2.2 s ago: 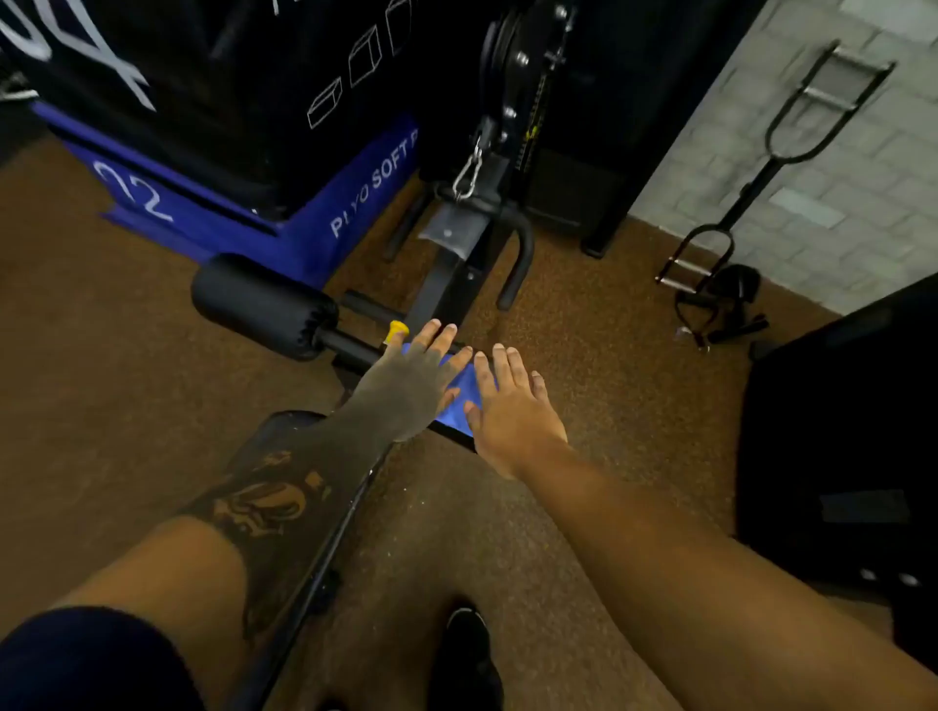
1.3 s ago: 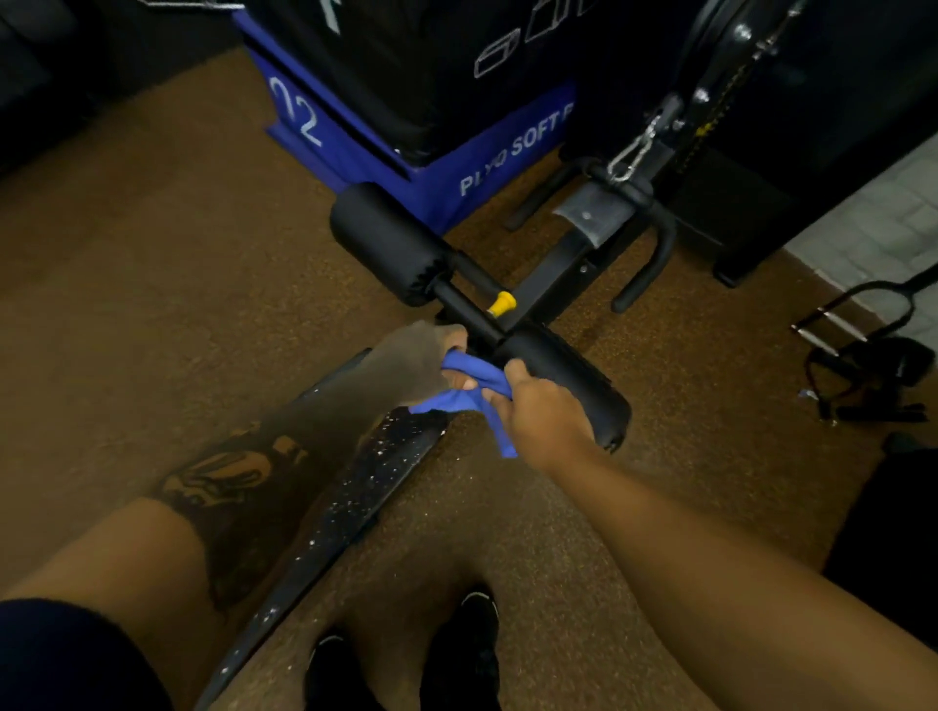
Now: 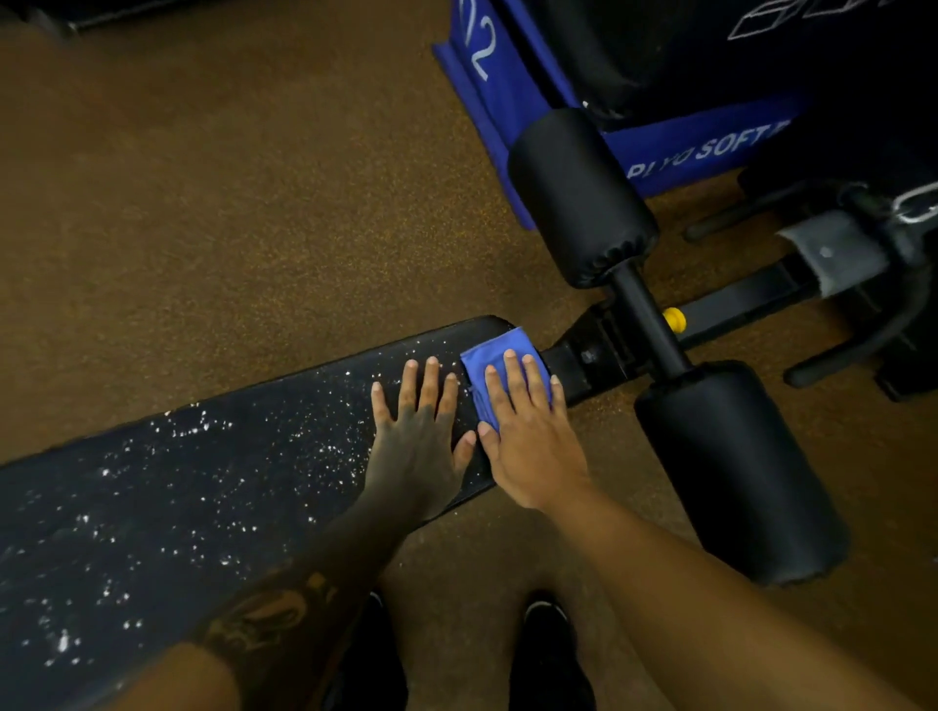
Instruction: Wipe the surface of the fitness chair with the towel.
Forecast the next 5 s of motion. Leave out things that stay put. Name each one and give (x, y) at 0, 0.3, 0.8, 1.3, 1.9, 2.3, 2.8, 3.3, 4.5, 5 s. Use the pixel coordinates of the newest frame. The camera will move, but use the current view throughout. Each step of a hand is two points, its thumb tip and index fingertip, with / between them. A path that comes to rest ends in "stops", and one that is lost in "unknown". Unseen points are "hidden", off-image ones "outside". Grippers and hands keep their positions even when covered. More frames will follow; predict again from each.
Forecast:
blue towel: (498, 367) (495, 337) (490, 332) (444, 354) (411, 342) (432, 354) (465, 380) (514, 396) (399, 370) (357, 365)
left hand: (472, 429)/(448, 370) (468, 427)/(442, 370) (455, 425)/(432, 368) (437, 426)/(405, 369) (463, 477)/(395, 385) (470, 498)/(394, 385) (471, 504)/(395, 385) (469, 513)/(396, 385) (447, 516)/(359, 388) (423, 520)/(334, 396)
right hand: (484, 421)/(496, 363) (483, 381)/(491, 330) (475, 376)/(488, 325) (454, 399)/(444, 349) (424, 372)/(416, 328) (427, 398)/(434, 336) (468, 443)/(471, 390) (526, 450)/(537, 408) (413, 406)/(399, 353) (365, 411)/(351, 358)

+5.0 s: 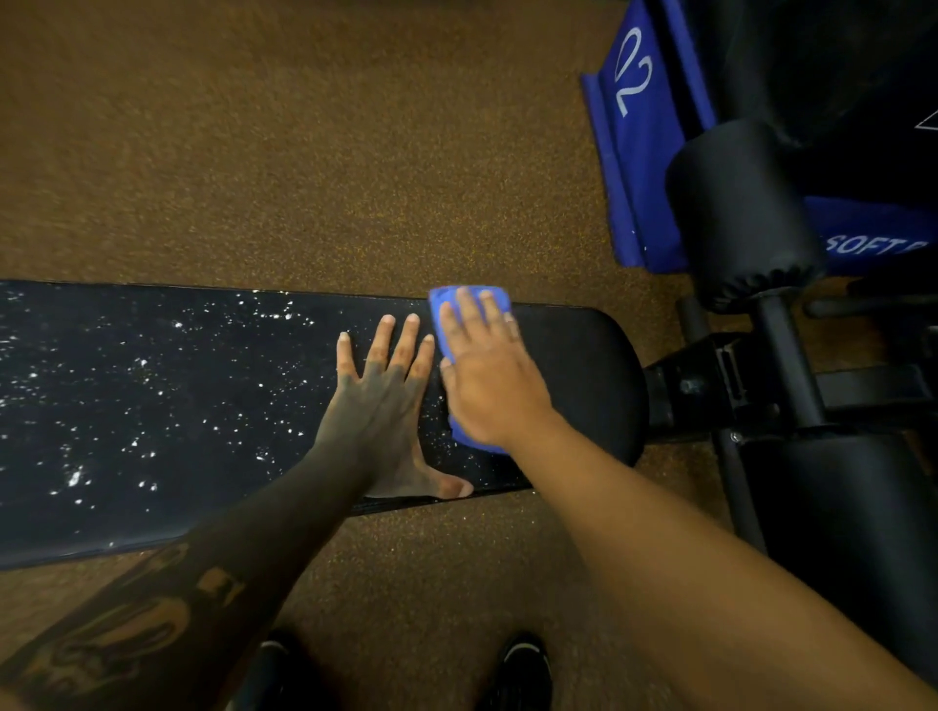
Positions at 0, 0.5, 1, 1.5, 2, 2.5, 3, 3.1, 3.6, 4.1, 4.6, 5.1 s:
blue towel: (457, 308) (464, 310) (426, 291) (430, 342) (485, 368) (483, 406) (487, 347) (424, 354) (431, 359) (368, 346) (365, 310) (316, 325)
left hand: (478, 488)/(423, 331) (463, 496)/(405, 334) (443, 503)/(388, 339) (428, 513)/(372, 347) (417, 521)/(380, 350) (417, 519)/(380, 350) (409, 518)/(371, 350) (401, 520)/(357, 351) (387, 507)/(344, 343) (372, 493)/(311, 335) (348, 499)/(289, 338) (338, 497)/(277, 336)
right hand: (449, 357)/(452, 299) (460, 355)/(466, 298) (411, 338)/(421, 283) (432, 397)/(429, 336) (471, 422)/(483, 364) (475, 467)/(482, 411) (452, 395)/(477, 346) (416, 414)/(423, 355) (426, 376)/(456, 317) (374, 396)/(384, 333) (370, 345)/(392, 294) (333, 364)/(343, 308)

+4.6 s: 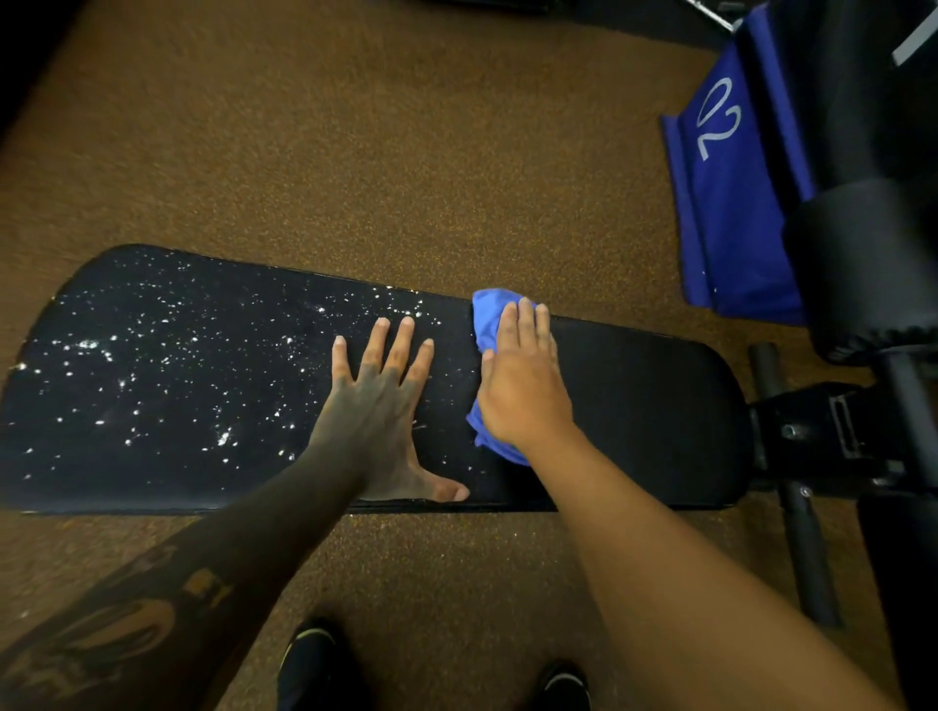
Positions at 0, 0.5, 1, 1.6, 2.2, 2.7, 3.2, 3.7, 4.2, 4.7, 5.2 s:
blue towel: (491, 317) (447, 325) (442, 329) (413, 288) (390, 277) (408, 330) (521, 350) (465, 397) (482, 388) (403, 402) (411, 376)
left hand: (471, 494)/(422, 334) (462, 490)/(414, 331) (437, 477)/(379, 322) (417, 471)/(347, 321) (417, 473)/(346, 321) (413, 477)/(354, 325) (416, 486)/(402, 336) (415, 484)/(400, 341) (385, 508)/(386, 350) (342, 525)/(349, 355) (318, 522)/(297, 374)
right hand: (492, 350)/(517, 305) (459, 364)/(472, 313) (449, 357)/(464, 293) (430, 341)/(423, 280) (422, 320)/(400, 264) (437, 385)/(409, 319) (522, 414)/(524, 345) (454, 472)/(466, 397) (449, 443)/(483, 382) (362, 482)/(402, 405) (400, 441)/(418, 377)

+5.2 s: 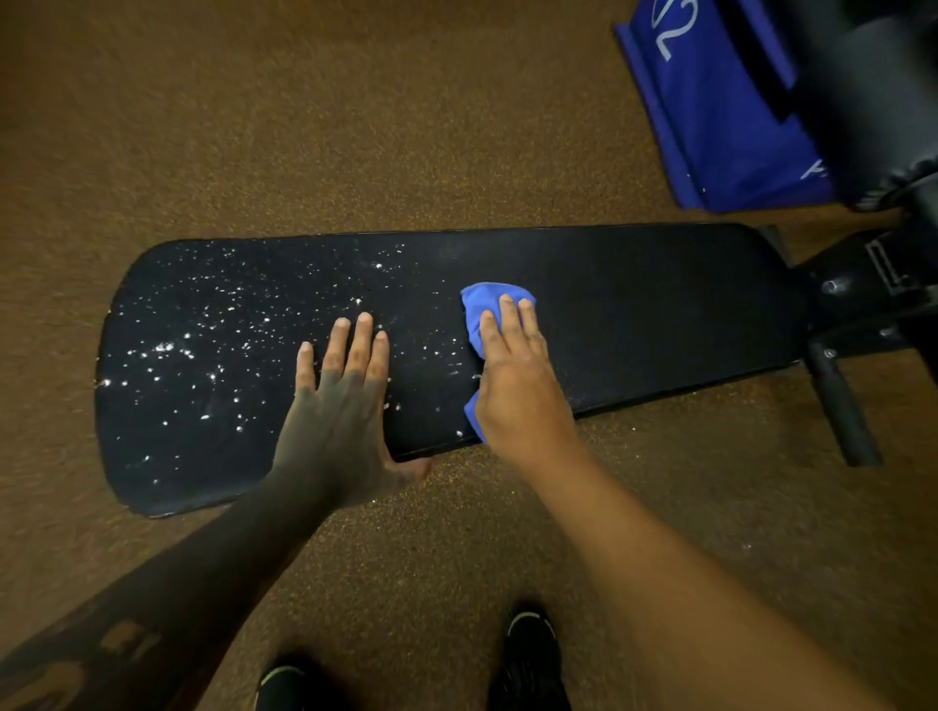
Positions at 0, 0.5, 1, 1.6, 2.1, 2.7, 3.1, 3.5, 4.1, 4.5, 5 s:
blue towel: (488, 308) (447, 326) (438, 277) (387, 241) (384, 221) (418, 216) (371, 253) (354, 298) (355, 309) (378, 327) (299, 377)
left hand: (441, 460)/(376, 332) (435, 457)/(349, 330) (433, 460)/(349, 329) (413, 457)/(318, 324) (409, 455)/(313, 327) (407, 459)/(312, 325) (399, 465)/(309, 325) (397, 465)/(309, 323) (360, 465)/(289, 317) (350, 483)/(293, 322) (306, 505)/(279, 337)
right hand: (492, 371)/(494, 307) (455, 400)/(451, 325) (440, 332)/(443, 272) (392, 303)/(394, 245) (384, 288)/(388, 217) (416, 271)/(427, 209) (382, 326)/(372, 251) (399, 355)/(362, 294) (358, 319)/(362, 262) (389, 369)/(406, 309) (301, 444)/(320, 355)

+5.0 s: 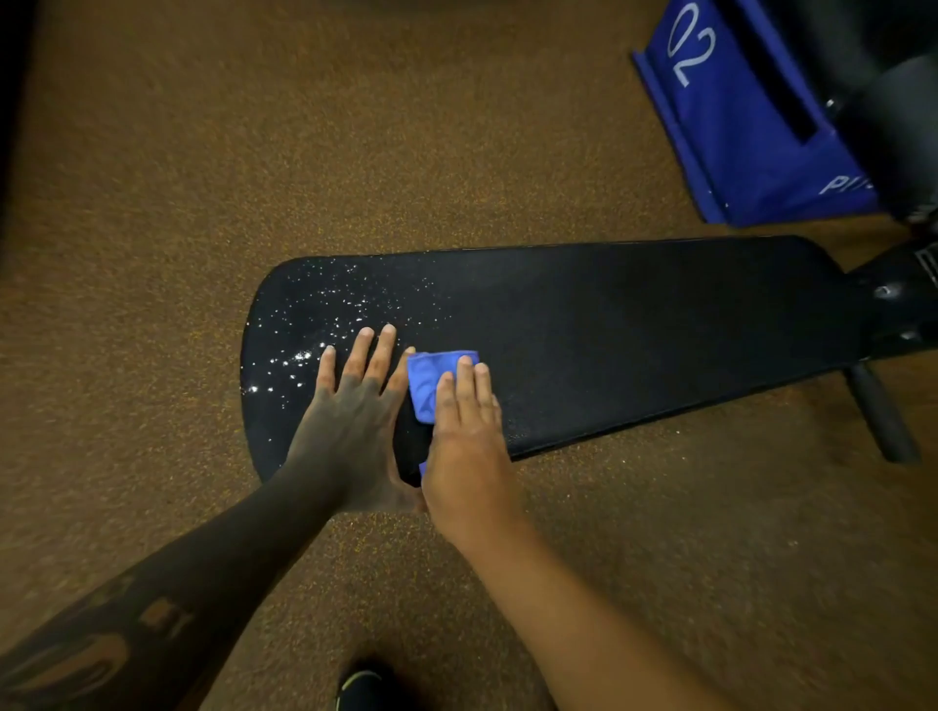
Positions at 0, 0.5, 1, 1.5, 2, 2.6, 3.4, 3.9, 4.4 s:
blue towel: (434, 381) (480, 321) (467, 306) (417, 253) (367, 274) (339, 305) (303, 276) (277, 274) (270, 276)
left hand: (449, 499)/(406, 345) (441, 493)/(390, 339) (449, 462)/(344, 354) (448, 463)/(346, 354) (450, 463)/(348, 355) (391, 412)/(319, 337) (285, 353)/(253, 334) (281, 358)/(239, 334) (252, 360)/(243, 336)
right hand: (433, 444)/(457, 359) (497, 369)/(506, 305) (456, 365)/(464, 308) (424, 313)/(426, 250) (405, 315)/(379, 259) (364, 325)/(344, 276) (350, 303)/(315, 249) (319, 320)/(284, 267) (291, 296)/(269, 252)

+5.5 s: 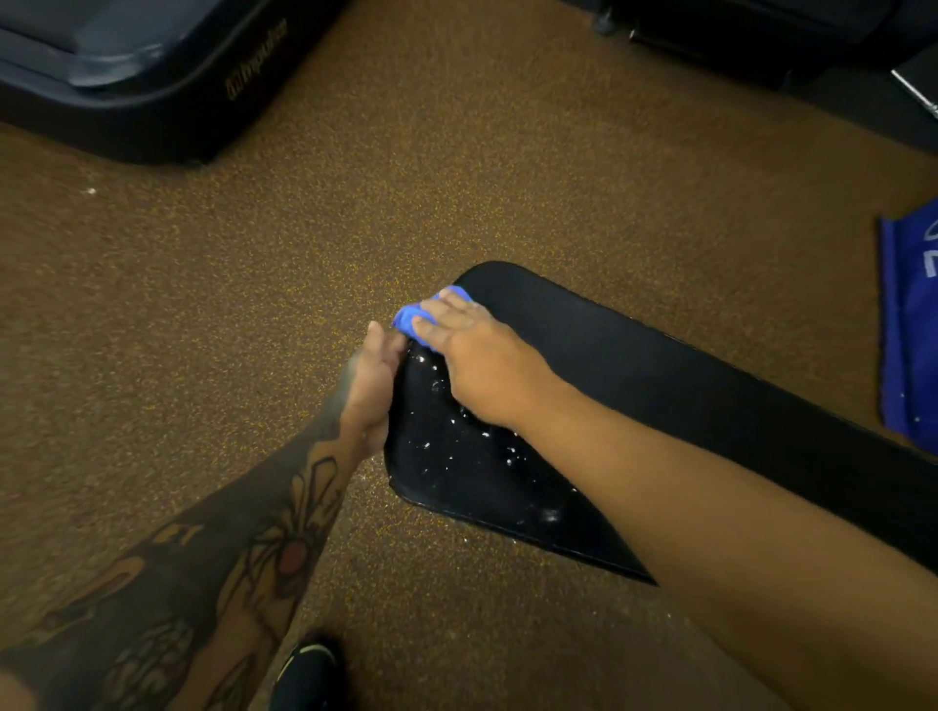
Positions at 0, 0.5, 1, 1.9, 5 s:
blue towel: (419, 317) (431, 302) (405, 362) (469, 383) (540, 441)
left hand: (383, 328)/(436, 331) (362, 328)/(430, 332) (358, 328)/(425, 337) (423, 332)/(453, 321) (431, 319)/(448, 311)
right hand: (457, 344)/(415, 305) (473, 324)/(440, 284) (438, 398)/(398, 366) (478, 446)/(468, 370) (491, 500)/(544, 440)

